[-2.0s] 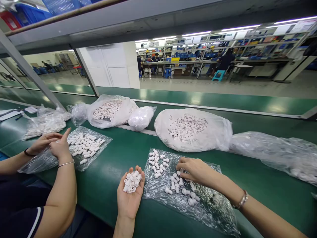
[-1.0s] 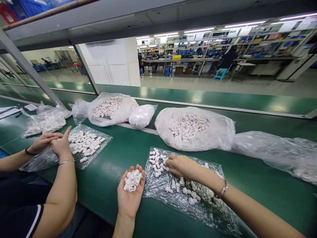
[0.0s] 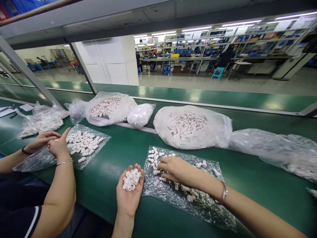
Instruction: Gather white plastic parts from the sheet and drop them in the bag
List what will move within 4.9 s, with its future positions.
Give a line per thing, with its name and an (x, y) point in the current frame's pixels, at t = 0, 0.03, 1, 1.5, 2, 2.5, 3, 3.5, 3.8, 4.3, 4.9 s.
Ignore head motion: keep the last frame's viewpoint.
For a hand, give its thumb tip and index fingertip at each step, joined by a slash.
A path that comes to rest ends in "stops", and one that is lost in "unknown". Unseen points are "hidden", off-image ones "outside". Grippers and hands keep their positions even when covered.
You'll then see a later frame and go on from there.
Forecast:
handful of white plastic parts: (131, 179) (131, 179) (131, 180) (132, 180) (131, 180) (137, 183) (156, 186) (181, 183) (188, 187) (183, 187) (182, 186)
left hand: (128, 172)/(129, 167) (128, 172)/(130, 166) (127, 173)/(129, 167) (127, 172)/(130, 167) (127, 173)/(129, 167) (133, 175)/(135, 168) (151, 176)/(154, 170) (177, 171)/(182, 167) (186, 173)/(191, 169) (180, 174)/(185, 169) (180, 174)/(184, 170)
right hand: (163, 176)/(161, 173) (166, 176)/(165, 172) (194, 184)/(191, 178) (190, 187)/(188, 184) (206, 187)/(204, 187) (207, 174)/(202, 170) (214, 168)/(208, 166) (215, 178)/(209, 177) (203, 191)/(195, 183) (216, 175)/(208, 177) (206, 176)/(203, 176)

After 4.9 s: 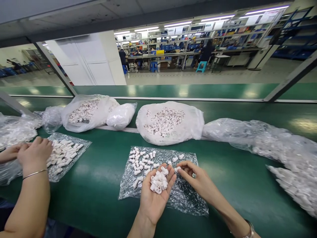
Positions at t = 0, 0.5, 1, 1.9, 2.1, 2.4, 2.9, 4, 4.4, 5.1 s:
handful of white plastic parts: (159, 181) (160, 182) (164, 185) (159, 183) (156, 181) (157, 183) (155, 186) (160, 186) (166, 186) (161, 192)
left hand: (156, 170)/(162, 165) (156, 170)/(164, 165) (162, 172)/(170, 167) (157, 171)/(161, 164) (153, 170)/(159, 163) (154, 170)/(160, 163) (154, 173)/(159, 165) (159, 171)/(163, 165) (166, 171)/(170, 165) (160, 175)/(166, 172)
right hand: (179, 168)/(178, 168) (180, 167)/(178, 164) (177, 174)/(172, 175) (170, 184)/(169, 181) (174, 180)/(171, 178) (174, 178)/(170, 169) (176, 177)/(173, 172) (179, 172)/(177, 168) (166, 190)/(171, 187) (174, 177)/(170, 174)

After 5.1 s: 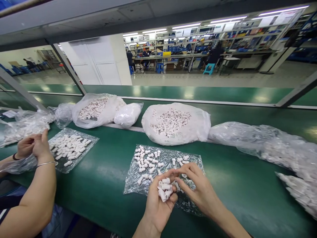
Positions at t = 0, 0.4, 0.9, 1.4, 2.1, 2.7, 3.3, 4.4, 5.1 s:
handful of white plastic parts: (165, 190) (169, 196) (158, 196) (169, 206) (163, 197) (154, 218) (158, 205) (161, 201) (158, 200)
left hand: (165, 174)/(171, 171) (170, 179)/(179, 178) (158, 177)/(164, 178) (166, 173)/(172, 195) (164, 173)/(165, 193) (154, 192)/(154, 211) (154, 176)/(161, 201) (153, 174)/(168, 184) (154, 174)/(164, 178)
right hand: (179, 177)/(175, 173) (175, 186)/(173, 187) (182, 168)/(184, 177) (173, 189)/(171, 189) outside/(183, 235) (206, 173)/(207, 182) (167, 166)/(167, 170) (166, 170)/(166, 170) (168, 171)/(166, 169)

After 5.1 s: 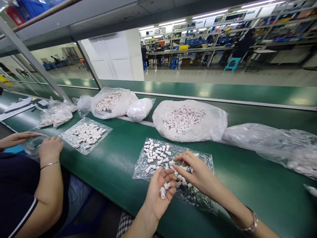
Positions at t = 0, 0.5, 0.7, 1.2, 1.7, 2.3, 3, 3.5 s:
handful of white plastic parts: (165, 190) (166, 180) (155, 173) hidden hidden hidden hidden hidden
left hand: (163, 166)/(172, 171) (162, 165)/(167, 167) (151, 163)/(156, 161) (163, 157)/(164, 149) (143, 129)/(146, 125) (143, 132)/(145, 130) (142, 131)/(145, 131) (142, 131)/(146, 133)
right hand: (177, 164)/(175, 162) (169, 177)/(166, 179) (175, 161)/(173, 163) (181, 155)/(179, 158) (186, 123)/(184, 124) (187, 108)/(183, 113) (190, 108)/(184, 114) (173, 120)/(175, 124)

